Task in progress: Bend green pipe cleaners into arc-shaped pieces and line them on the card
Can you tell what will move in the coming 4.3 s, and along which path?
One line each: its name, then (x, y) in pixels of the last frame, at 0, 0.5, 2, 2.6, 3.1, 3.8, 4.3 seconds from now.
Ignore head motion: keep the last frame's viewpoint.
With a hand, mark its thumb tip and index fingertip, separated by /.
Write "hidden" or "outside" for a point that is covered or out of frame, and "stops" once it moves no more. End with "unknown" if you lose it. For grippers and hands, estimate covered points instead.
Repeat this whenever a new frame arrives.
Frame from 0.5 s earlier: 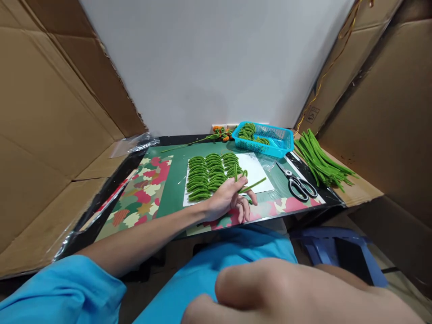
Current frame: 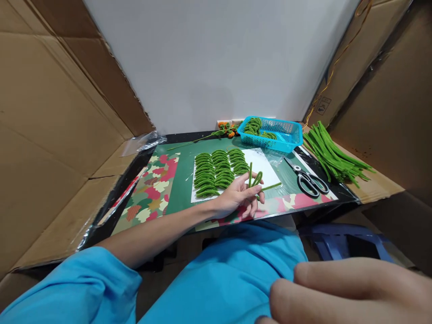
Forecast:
green pipe cleaner: (256, 186) (254, 186) (253, 184) (248, 179) stops
left hand: (265, 187)/(260, 184) (258, 183)/(254, 185) (258, 180)/(259, 188) (250, 175)/(248, 176) (252, 177)/(248, 180) (251, 172)/(249, 178) (251, 174)/(249, 182)

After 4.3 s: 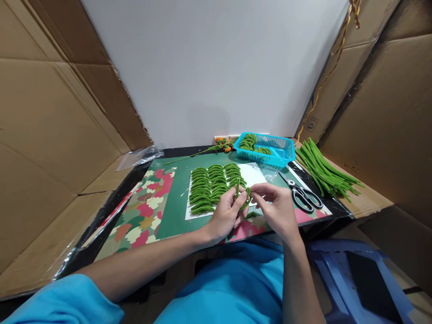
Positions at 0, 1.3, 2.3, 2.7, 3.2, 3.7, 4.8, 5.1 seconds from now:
left hand: (248, 190)/(246, 198) (257, 196)/(252, 200) (262, 206)/(260, 210) (264, 209)/(262, 209) (258, 200)/(254, 202) stops
right hand: (251, 193)/(248, 192) (255, 190)/(252, 194) (256, 196)/(254, 198) (262, 192)/(254, 188) (261, 196)/(256, 201) (258, 197)/(258, 205) (257, 194)/(257, 202) (259, 200)/(256, 197)

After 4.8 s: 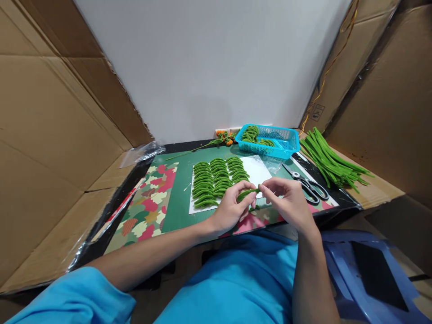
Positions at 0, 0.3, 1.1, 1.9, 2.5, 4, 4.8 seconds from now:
green pipe cleaner: (248, 193) (248, 191) (250, 194) (249, 191) (249, 198) (248, 196) (249, 203)
left hand: (261, 193)/(256, 192) (260, 192)/(256, 192) (264, 196)/(258, 203) (262, 194)/(255, 197) (265, 200)/(257, 201) (262, 195)/(259, 200) (265, 204)/(257, 210)
right hand: (259, 187)/(259, 195) (261, 192)/(258, 190) (262, 195)/(260, 200) (261, 191)/(260, 198) (260, 189)/(263, 196) (258, 193)/(268, 208) (258, 196)/(271, 213)

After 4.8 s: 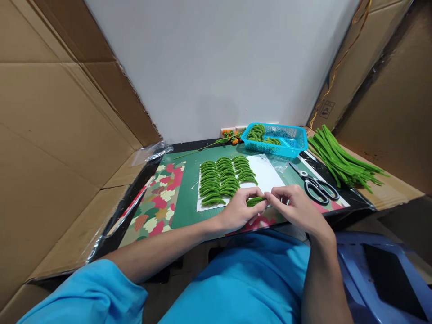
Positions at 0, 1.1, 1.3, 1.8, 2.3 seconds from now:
left hand: (272, 202)/(263, 208) (265, 193)/(260, 196) (266, 194)/(262, 197) (266, 196)/(261, 196) (264, 195)/(256, 197)
right hand: (265, 194)/(278, 212) (260, 188)/(270, 208) (264, 188)/(274, 208) (261, 188)/(276, 206) (264, 200)/(258, 190)

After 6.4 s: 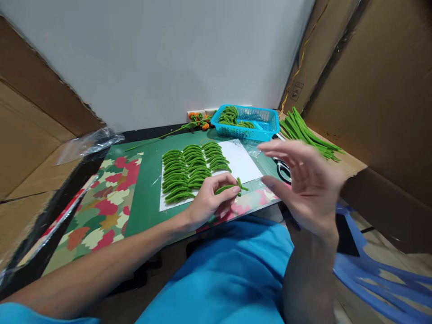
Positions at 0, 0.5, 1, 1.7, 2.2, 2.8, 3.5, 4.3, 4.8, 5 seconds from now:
green pipe cleaner: (229, 188) (230, 190) (228, 193) (226, 197) (226, 199) (232, 203) (234, 195) (228, 201) (237, 201) (233, 201)
left hand: (244, 188)/(236, 191) (243, 192)/(237, 198) (244, 196)/(235, 200) (243, 203)/(234, 204) (239, 209)/(233, 208) (238, 206)/(236, 212) (241, 201)/(233, 202) (246, 208)/(239, 209) (244, 207)/(242, 213) (249, 204)/(244, 207)
right hand: (268, 180)/(277, 149) (245, 198)/(235, 187) (245, 195)/(244, 197) (247, 201)/(239, 204) (244, 207)/(238, 210) (239, 193)/(245, 209) (247, 200)/(239, 202) (252, 206)/(244, 211) (249, 196)/(253, 211) (253, 203)/(250, 208)

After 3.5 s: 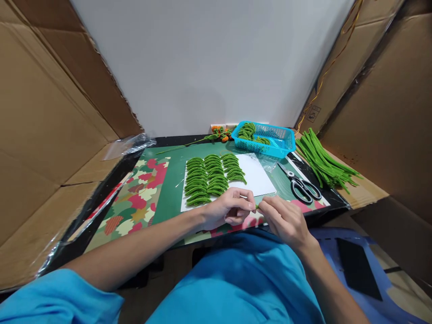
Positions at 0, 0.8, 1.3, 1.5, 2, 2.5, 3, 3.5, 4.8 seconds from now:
green pipe cleaner: (251, 203) (246, 207) (254, 210) (250, 209) (261, 209) (252, 214) (250, 211) (255, 205) (254, 210)
left hand: (258, 209)/(249, 210) (264, 216)/(256, 216) (260, 216)/(257, 222) (266, 214)/(259, 217) (259, 214)/(255, 220) (263, 219)/(257, 222) (268, 219)/(260, 221) (266, 210)/(261, 215) (266, 217)/(251, 244)
right hand: (263, 210)/(255, 210) (268, 216)/(261, 219) (265, 206)/(268, 222) (268, 213)/(265, 218) (263, 203)/(273, 223) (266, 208)/(273, 226) (270, 218)/(268, 225) (272, 203)/(271, 215) (261, 209)/(256, 202)

